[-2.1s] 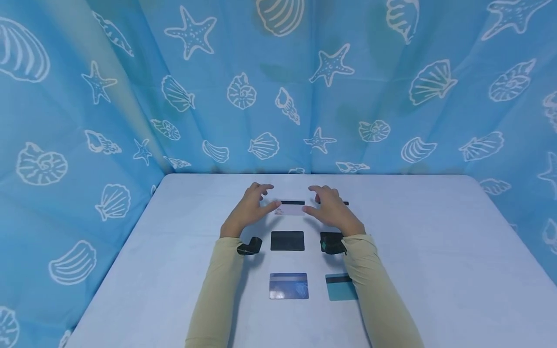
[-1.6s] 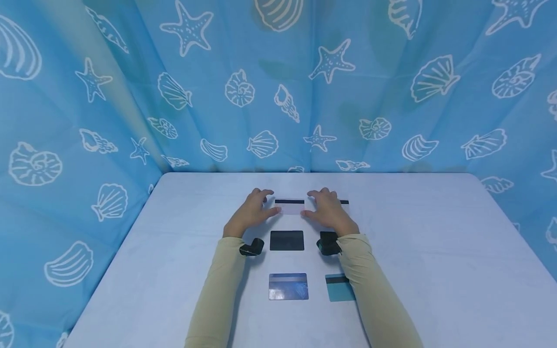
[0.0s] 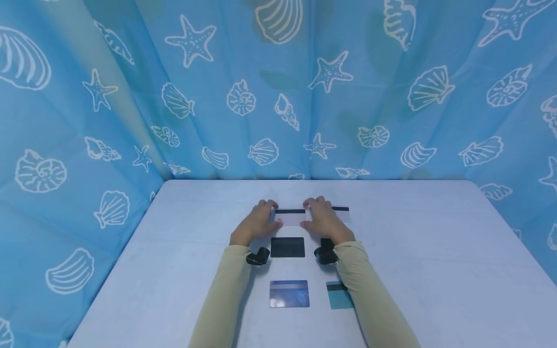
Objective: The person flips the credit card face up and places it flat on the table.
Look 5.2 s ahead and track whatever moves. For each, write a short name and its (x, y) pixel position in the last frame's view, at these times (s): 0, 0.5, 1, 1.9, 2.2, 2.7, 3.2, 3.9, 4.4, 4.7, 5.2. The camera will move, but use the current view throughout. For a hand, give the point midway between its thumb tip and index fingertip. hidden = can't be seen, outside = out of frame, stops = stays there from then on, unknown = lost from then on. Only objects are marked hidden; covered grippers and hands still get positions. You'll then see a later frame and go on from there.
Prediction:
left hand: (284, 213) (285, 213) (285, 213) (296, 210) (299, 210) (302, 210) stops

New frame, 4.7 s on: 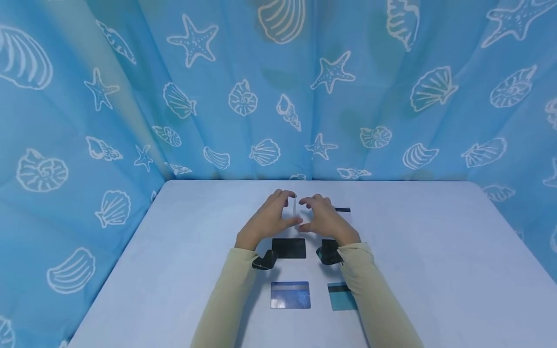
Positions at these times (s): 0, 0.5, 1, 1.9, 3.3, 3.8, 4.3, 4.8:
left hand: (302, 207) (304, 207) (302, 206) (292, 199) (285, 204) (285, 207) (285, 210) (284, 212)

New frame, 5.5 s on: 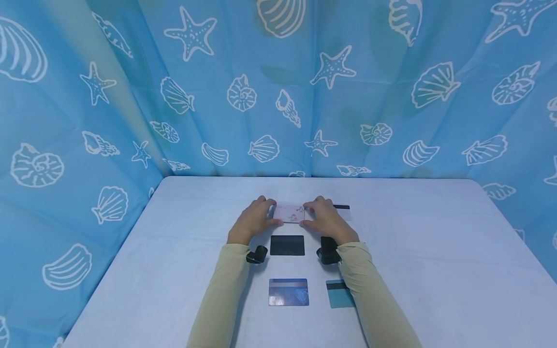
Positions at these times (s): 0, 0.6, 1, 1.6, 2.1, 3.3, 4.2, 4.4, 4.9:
left hand: (283, 212) (283, 212) (283, 213) (283, 213) (284, 206) (306, 200) (322, 206) (322, 207) (326, 209)
right hand: (305, 213) (305, 213) (305, 214) (305, 213) (309, 207) (350, 196) (348, 207) stops

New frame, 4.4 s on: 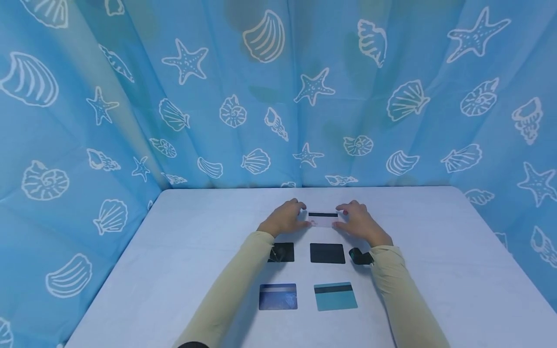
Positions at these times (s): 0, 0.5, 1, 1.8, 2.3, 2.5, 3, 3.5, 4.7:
left hand: (312, 214) (315, 216) (315, 219) (315, 220) (315, 221) (315, 221) (315, 219) (315, 220) (325, 217)

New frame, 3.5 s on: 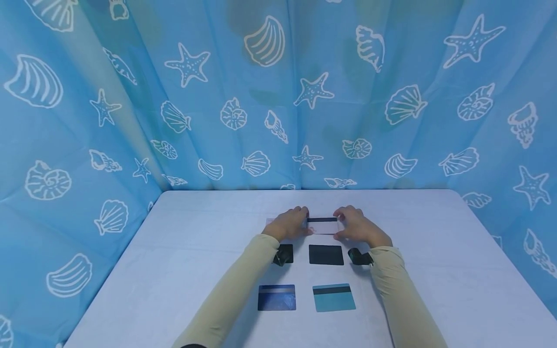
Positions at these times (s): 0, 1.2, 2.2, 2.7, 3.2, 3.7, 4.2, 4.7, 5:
pale pink credit card: (323, 225) (323, 223) (324, 221) (325, 220) (326, 216) (327, 217) (330, 218) (328, 215) (326, 214)
left hand: (314, 221) (324, 218) (332, 218) (332, 216) (332, 215) (332, 214) (332, 213) (328, 209) (325, 208)

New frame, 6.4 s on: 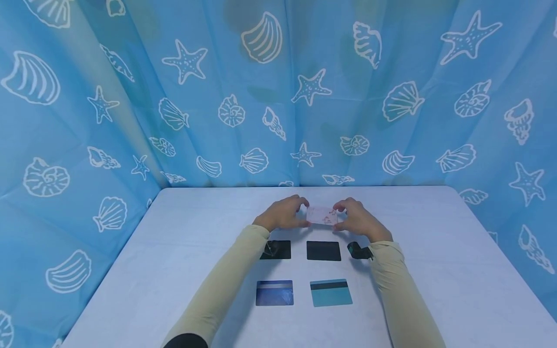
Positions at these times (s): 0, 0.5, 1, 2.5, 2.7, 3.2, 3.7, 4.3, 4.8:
left hand: (313, 213) (312, 217) (311, 220) (311, 220) (310, 220) (311, 220) (300, 207) (286, 216) (278, 229)
right hand: (335, 217) (333, 220) (332, 221) (332, 222) (332, 222) (332, 222) (329, 206) (302, 207) (291, 225)

